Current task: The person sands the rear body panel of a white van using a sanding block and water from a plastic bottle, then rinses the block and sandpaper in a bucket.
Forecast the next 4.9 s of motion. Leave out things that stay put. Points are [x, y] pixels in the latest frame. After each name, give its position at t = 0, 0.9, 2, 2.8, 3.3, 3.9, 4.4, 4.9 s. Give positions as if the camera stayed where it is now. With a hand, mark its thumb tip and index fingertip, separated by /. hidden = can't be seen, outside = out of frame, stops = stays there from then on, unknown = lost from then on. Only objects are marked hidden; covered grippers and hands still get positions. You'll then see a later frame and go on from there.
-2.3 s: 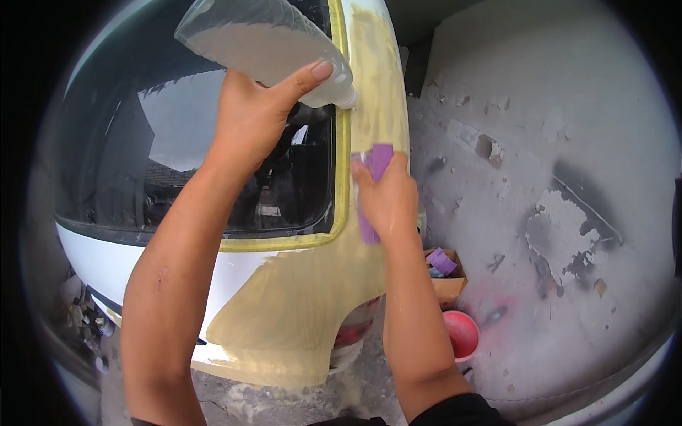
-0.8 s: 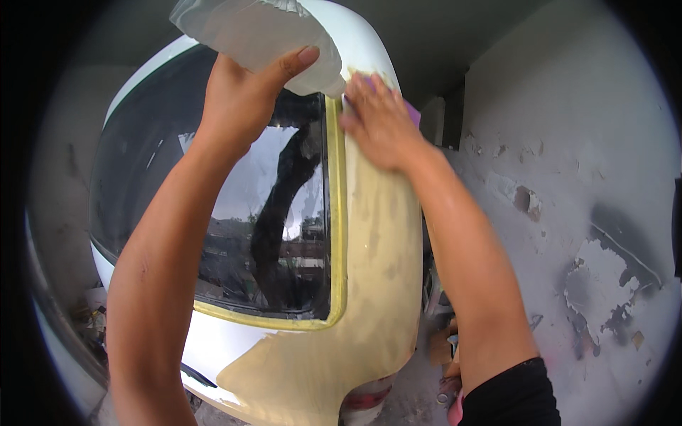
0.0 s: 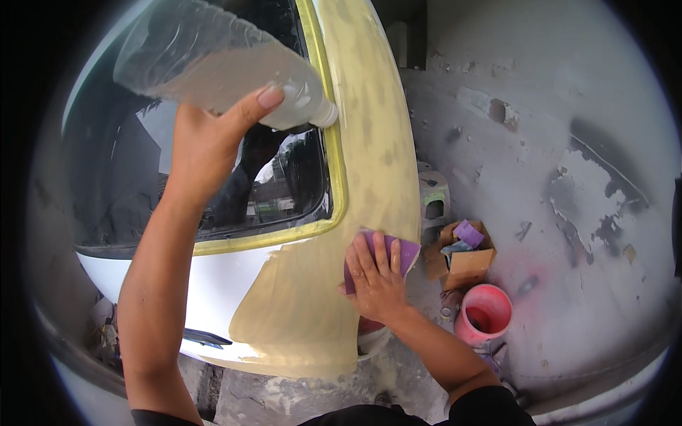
clear plastic bottle: [222, 64] [171, 184] [178, 245] [171, 262] [152, 273] [154, 284] [151, 293] [153, 286]
purple sandpaper sheet: [380, 262] [340, 262] [345, 251] [351, 251] [349, 253] [331, 256] [350, 253] [326, 260]
left hand: [283, 90]/[269, 71] [208, 208]/[183, 166] [239, 271]/[189, 222] [231, 281]/[185, 234] [214, 289]/[176, 245] [208, 298]/[167, 253] [204, 305]/[160, 259] [202, 298]/[165, 257]
right hand: [343, 281]/[352, 239] [330, 290]/[306, 261] [344, 288]/[307, 261] [344, 288]/[311, 259] [336, 289]/[301, 259] [320, 295]/[289, 261] [334, 295]/[304, 260] [317, 299]/[286, 265]

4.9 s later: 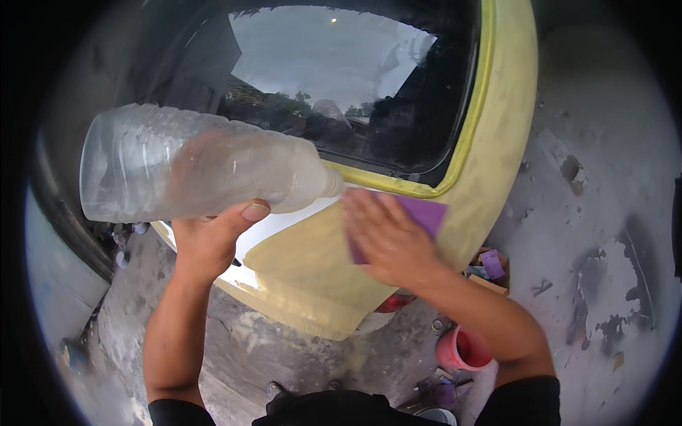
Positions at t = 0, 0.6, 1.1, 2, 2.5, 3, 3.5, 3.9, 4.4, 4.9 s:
clear plastic bottle: [205, 168] [238, 158] [303, 126] [301, 120] [323, 124] [313, 129] [358, 127] [359, 147] [379, 156] [398, 157]
purple sandpaper sheet: [394, 226] [452, 253] [426, 248] [438, 239] [376, 244] [404, 255] [422, 258] [423, 265] [476, 243] [481, 248]
left hand: [266, 207]/[232, 144] [286, 204]/[245, 124] [352, 192]/[333, 101] [331, 179]/[334, 95] [362, 184]/[352, 97] [366, 192]/[353, 92] [392, 183]/[384, 99] [393, 205]/[388, 120] [412, 216]/[407, 124] [423, 216]/[428, 136]
right hand: [364, 260]/[352, 212] [411, 262]/[431, 225] [390, 240]/[425, 213] [380, 222]/[432, 203] [328, 232]/[374, 206] [361, 239]/[404, 215] [402, 233]/[444, 220] [414, 244]/[453, 243] [463, 234]/[483, 236] [480, 245]/[475, 248]

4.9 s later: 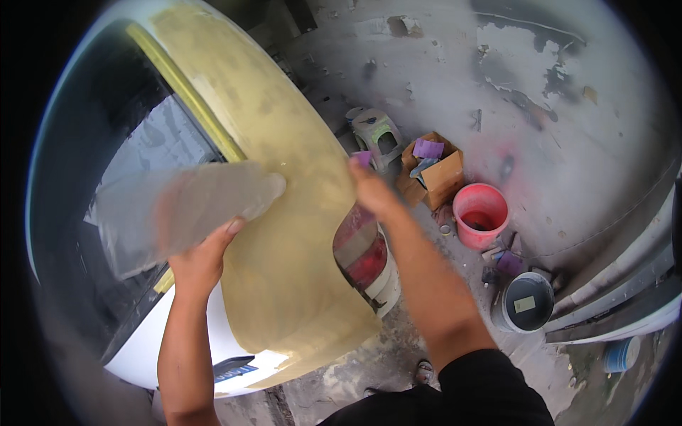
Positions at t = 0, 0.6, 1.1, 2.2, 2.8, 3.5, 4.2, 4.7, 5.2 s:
clear plastic bottle: [185, 213] [278, 58] [312, 51] [315, 107] [338, 147] [360, 198] [342, 277] [452, 317] [500, 294]
purple sandpaper sheet: [362, 162] [325, 96] [307, 98] [278, 137] [311, 161] [337, 193] [319, 268] [432, 320] [485, 309]
left hand: [239, 218]/[190, 177] [292, 118]/[261, 65] [298, 256]/[279, 207] [280, 282]/[259, 237] [266, 292]/[246, 247] [314, 270]/[305, 225] [310, 298]/[304, 264] [347, 323]/[356, 304] [407, 328]/[403, 327]
right hand: [354, 163]/[362, 166] [286, 121]/[291, 67] [293, 86]/[301, 62] [278, 176]/[287, 132] [299, 202]/[325, 154] [335, 234]/[355, 180] [312, 303]/[339, 256] [433, 337]/[461, 298] [512, 297]/[501, 285]

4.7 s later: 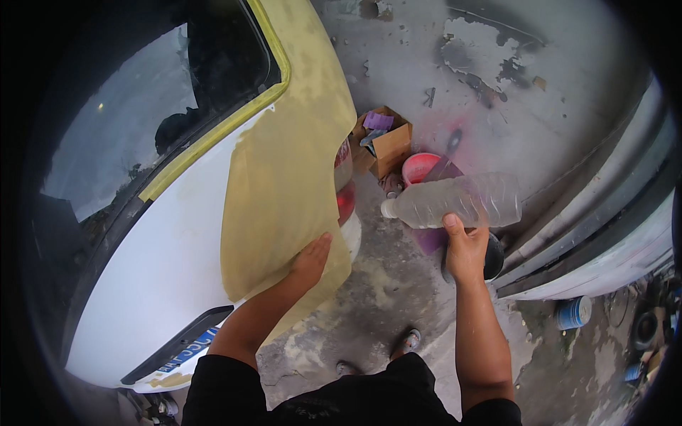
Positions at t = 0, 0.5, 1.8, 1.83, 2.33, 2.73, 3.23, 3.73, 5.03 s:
clear plastic bottle: [456, 202] [471, 217] [476, 241] [477, 243] [470, 263] [467, 273] hidden hidden hidden
purple sandpaper sheet: [439, 208] [460, 230] [507, 272] [507, 273] [487, 266] [467, 275] [481, 252] [482, 255] [484, 260]
gray-green sanding block: hidden hidden [478, 256] [478, 256] [478, 256] [482, 252] [487, 247] [496, 252] [487, 257]
left hand: [323, 265]/[331, 243] [386, 261]/[381, 261] [473, 248]/[475, 239] [474, 248]/[476, 240] [469, 270]/[470, 264] [473, 280]/[470, 276] [483, 252]/[477, 254] [480, 250]/[481, 253] [486, 256]/[483, 259]
right hand: [447, 214]/[456, 193] [482, 217]/[470, 211] [512, 270]/[516, 267] [512, 269]/[516, 268] [490, 263]/[491, 262] [469, 273]/[469, 274] [484, 259]/[483, 254] [498, 253]/[496, 252] [489, 261]/[489, 259]

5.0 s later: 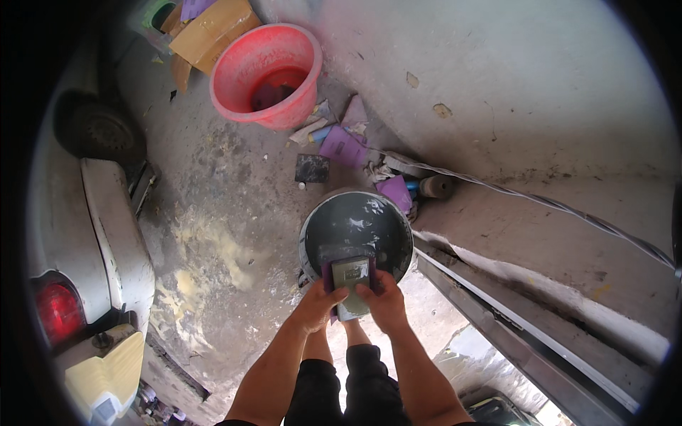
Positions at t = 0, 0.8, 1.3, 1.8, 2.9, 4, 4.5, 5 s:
clear plastic bottle: hidden [344, 257] [364, 261] [353, 271] hidden hidden hidden [353, 236]
purple sandpaper sheet: [348, 285] [393, 288] [407, 290] [396, 281] [363, 261] [362, 258] [366, 259] hidden
gray-green sanding block: [352, 286] hidden hidden hidden [362, 265] [361, 261] [364, 261] [368, 262]
left hand: [345, 290]/[350, 277] [364, 262]/[360, 243] [361, 272]/[362, 248] [356, 280]/[369, 264] [349, 251]/[344, 240] [344, 242]/[341, 240] [347, 241]/[342, 237] [359, 245]/[348, 223]
right hand: [360, 287]/[367, 271] [405, 283]/[394, 277] [410, 287]/[408, 269] [399, 276]/[390, 274] [366, 278]/[373, 254] [364, 275]/[373, 250] [367, 275]/[376, 251] [369, 276]/[379, 250]

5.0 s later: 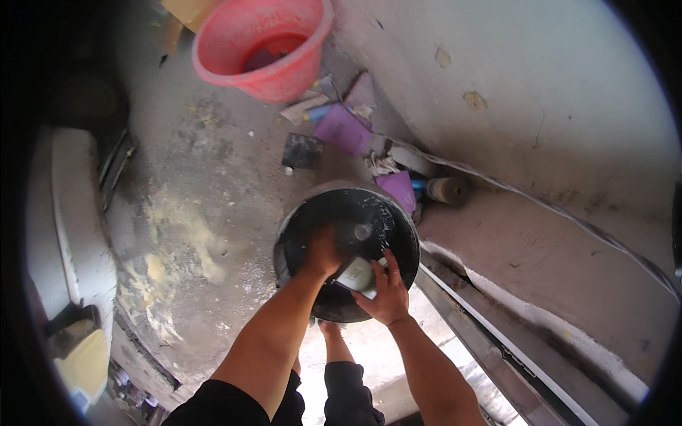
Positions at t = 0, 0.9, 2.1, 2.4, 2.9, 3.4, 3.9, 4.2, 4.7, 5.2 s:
gray-green sanding block: [360, 277] outside hidden hidden hidden hidden hidden hidden hidden hidden
left hand: [349, 250]/[338, 223] outside outside outside unknown
right hand: [358, 292]/[375, 262] outside unknown

